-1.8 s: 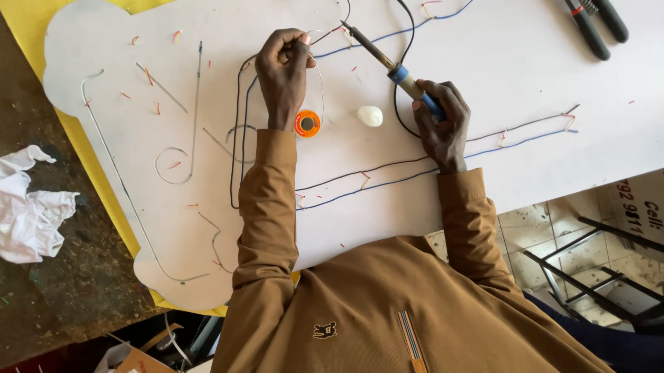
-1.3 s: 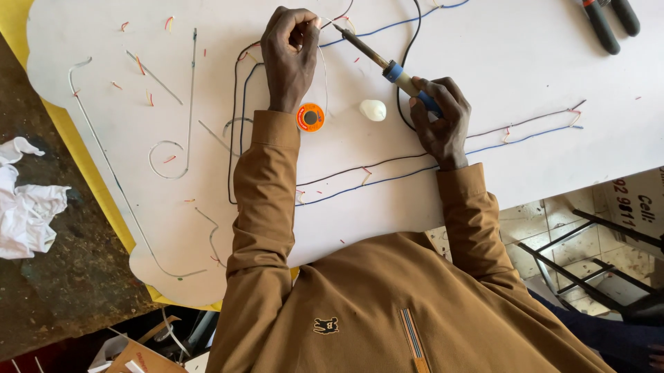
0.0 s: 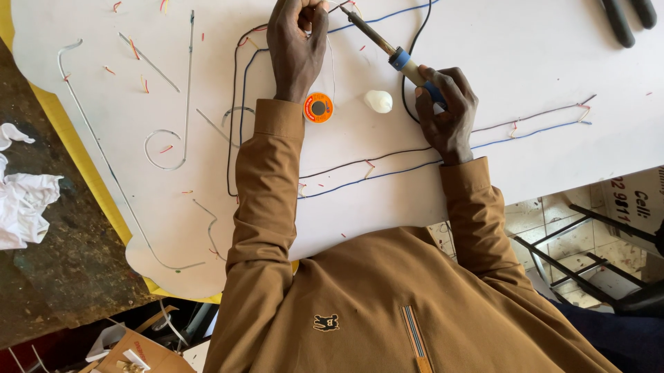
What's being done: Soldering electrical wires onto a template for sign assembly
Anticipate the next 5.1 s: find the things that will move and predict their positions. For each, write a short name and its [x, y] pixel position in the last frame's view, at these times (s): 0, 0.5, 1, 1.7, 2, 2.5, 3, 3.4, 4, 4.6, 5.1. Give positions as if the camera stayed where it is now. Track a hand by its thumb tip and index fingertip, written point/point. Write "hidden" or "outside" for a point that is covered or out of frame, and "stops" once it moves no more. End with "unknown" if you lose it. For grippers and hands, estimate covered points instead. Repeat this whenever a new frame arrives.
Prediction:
soldering iron with blue handle: [400, 59] [400, 59] [401, 60] [401, 60] [401, 61] [400, 60] [399, 60] [398, 58] [402, 59] [516, 20] outside
left hand: [320, 3]/[317, 20] [321, 6]/[314, 22] [323, 8]/[316, 20] [320, 12]/[312, 27] [320, 13]/[313, 26] [319, 15]/[311, 29] [319, 13]/[310, 26] [328, 6]/[328, 13] [324, 3]/[328, 9] outside [338, 78]/[339, 79]
right hand: [423, 88]/[422, 71] [422, 88]/[422, 70] [422, 88]/[422, 72] [423, 88]/[424, 71] [423, 89]/[423, 72] [422, 87]/[424, 71] [420, 87]/[421, 72] [423, 87]/[422, 71] [424, 88]/[426, 70] [500, 66]/[521, 41] [517, 42]/[572, 24]

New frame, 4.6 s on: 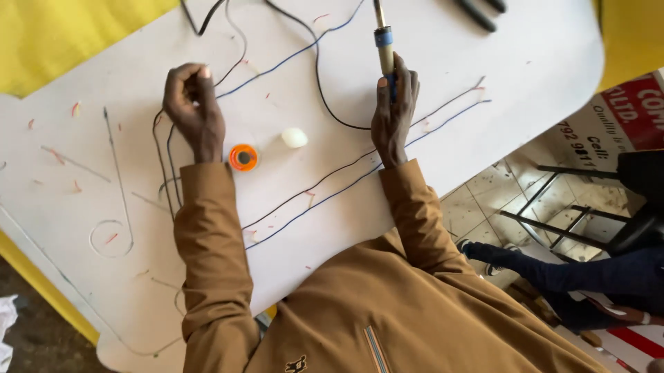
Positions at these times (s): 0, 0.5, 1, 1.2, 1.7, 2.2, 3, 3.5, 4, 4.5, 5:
soldering iron with blue handle: [384, 38] [420, 3] stops
orange spool of solder wire: [244, 157] [248, 160] [265, 172] stops
thin black electrical wire: [159, 114] [159, 114] [159, 114] [159, 114] [182, 82] [175, 90] [168, 97] [174, 96] [170, 104] [163, 108] [168, 103]
left hand: [202, 71]/[206, 72] [247, 130]/[249, 130] [214, 98]/[219, 101] [218, 82]/[218, 76] [178, 105]/[181, 103] [220, 101]/[226, 100] [225, 86]/[225, 66] [243, 88]/[243, 87] [226, 66]/[237, 64] [216, 73]/[232, 74] [218, 73]/[232, 68]
right hand: [384, 78]/[395, 53] [399, 53]/[434, 27] [292, 72]/[282, 71] [251, 70]/[216, 44] [248, 46]/[250, 47] [261, 53]/[252, 52] [257, 54]/[253, 55] [258, 57]/[254, 54] [262, 56]/[258, 55] [265, 54]/[254, 53] [262, 48]/[255, 51]

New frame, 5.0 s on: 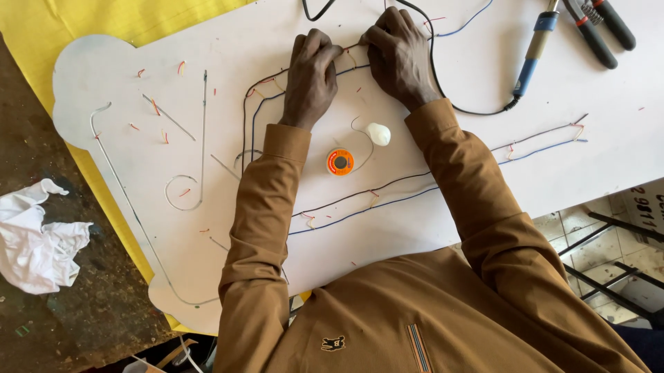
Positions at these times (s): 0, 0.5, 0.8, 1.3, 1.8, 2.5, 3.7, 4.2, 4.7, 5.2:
small white glue bottle: [379, 134] [379, 134] [379, 134] [379, 134] [379, 134] [404, 129] [398, 67] [429, 70] [393, 111] [398, 111]
thin black electrical wire: [273, 77] [273, 74] [306, 61] [274, 75] [266, 78] [266, 76] [264, 77] [263, 76] [266, 76] [270, 75]
left hand: [325, 56]/[340, 55] [322, 58]/[328, 31] [284, 69]/[301, 59] [355, 46]/[350, 42] [352, 45]/[349, 37] stops
right hand: [372, 40]/[365, 41] [369, 38]/[365, 43] [369, 37]/[364, 40] [372, 40]/[365, 44] [392, 42]/[372, 34] [389, 138]/[398, 97] [391, 69]/[394, 54] [421, 73]/[436, 65] [386, 113]/[387, 81] [391, 42]/[375, 34]

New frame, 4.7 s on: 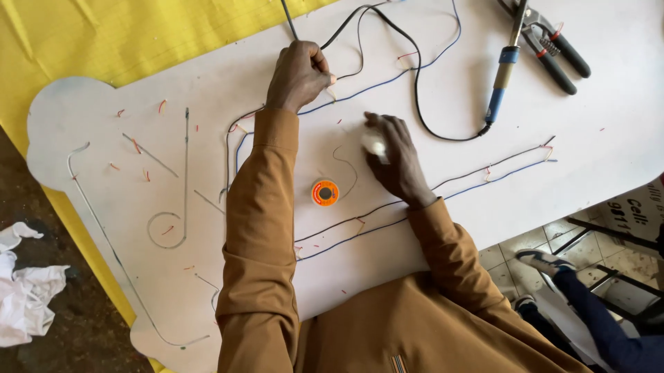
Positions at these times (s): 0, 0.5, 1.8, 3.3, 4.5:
thin black electrical wire: [249, 114] [253, 112] [255, 114] [266, 109] [278, 108]
left hand: [329, 80]/[324, 77] [330, 81]/[328, 76] [334, 81]/[328, 79] [305, 133]/[298, 118] [278, 129]/[268, 107]
right hand: [368, 146]/[367, 116] [369, 80]/[353, 74] [362, 77]/[350, 81] stops

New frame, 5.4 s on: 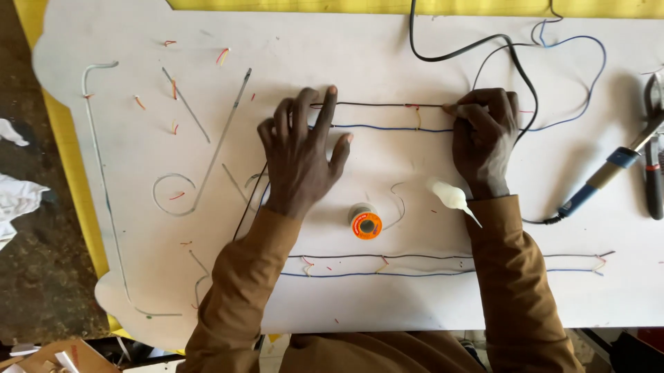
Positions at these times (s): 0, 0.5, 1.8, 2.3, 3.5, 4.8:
thin black electrical wire: [348, 104] [341, 112] [343, 120] [341, 128] [327, 130] [331, 126]
left hand: [347, 136]/[333, 88] [262, 171]/[266, 143] [401, 240]/[415, 217] [432, 101]/[439, 105] [432, 120]/[432, 108] [429, 118]/[430, 116]
right hand: [465, 109]/[447, 111] [465, 124]/[454, 125] [478, 139]/[456, 132] [465, 150]/[448, 132] [488, 132]/[466, 117] [525, 129]/[523, 128]

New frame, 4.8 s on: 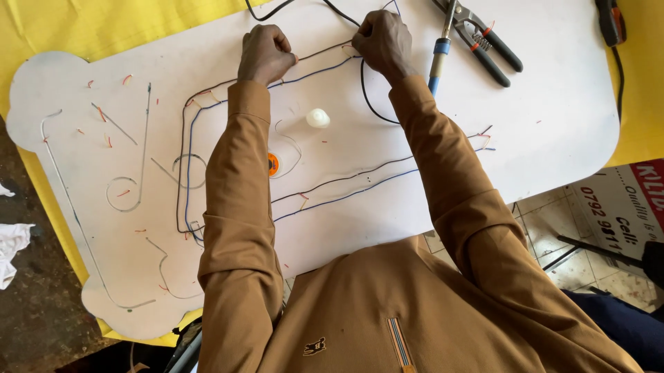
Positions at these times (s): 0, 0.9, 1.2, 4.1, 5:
thin black electrical wire: [216, 86] [215, 86] [216, 85] [232, 82] [233, 84]
left hand: [292, 60]/[287, 55] [300, 59]/[297, 52] [302, 57]/[298, 52] [344, 43]/[340, 45] [357, 46]/[360, 45]

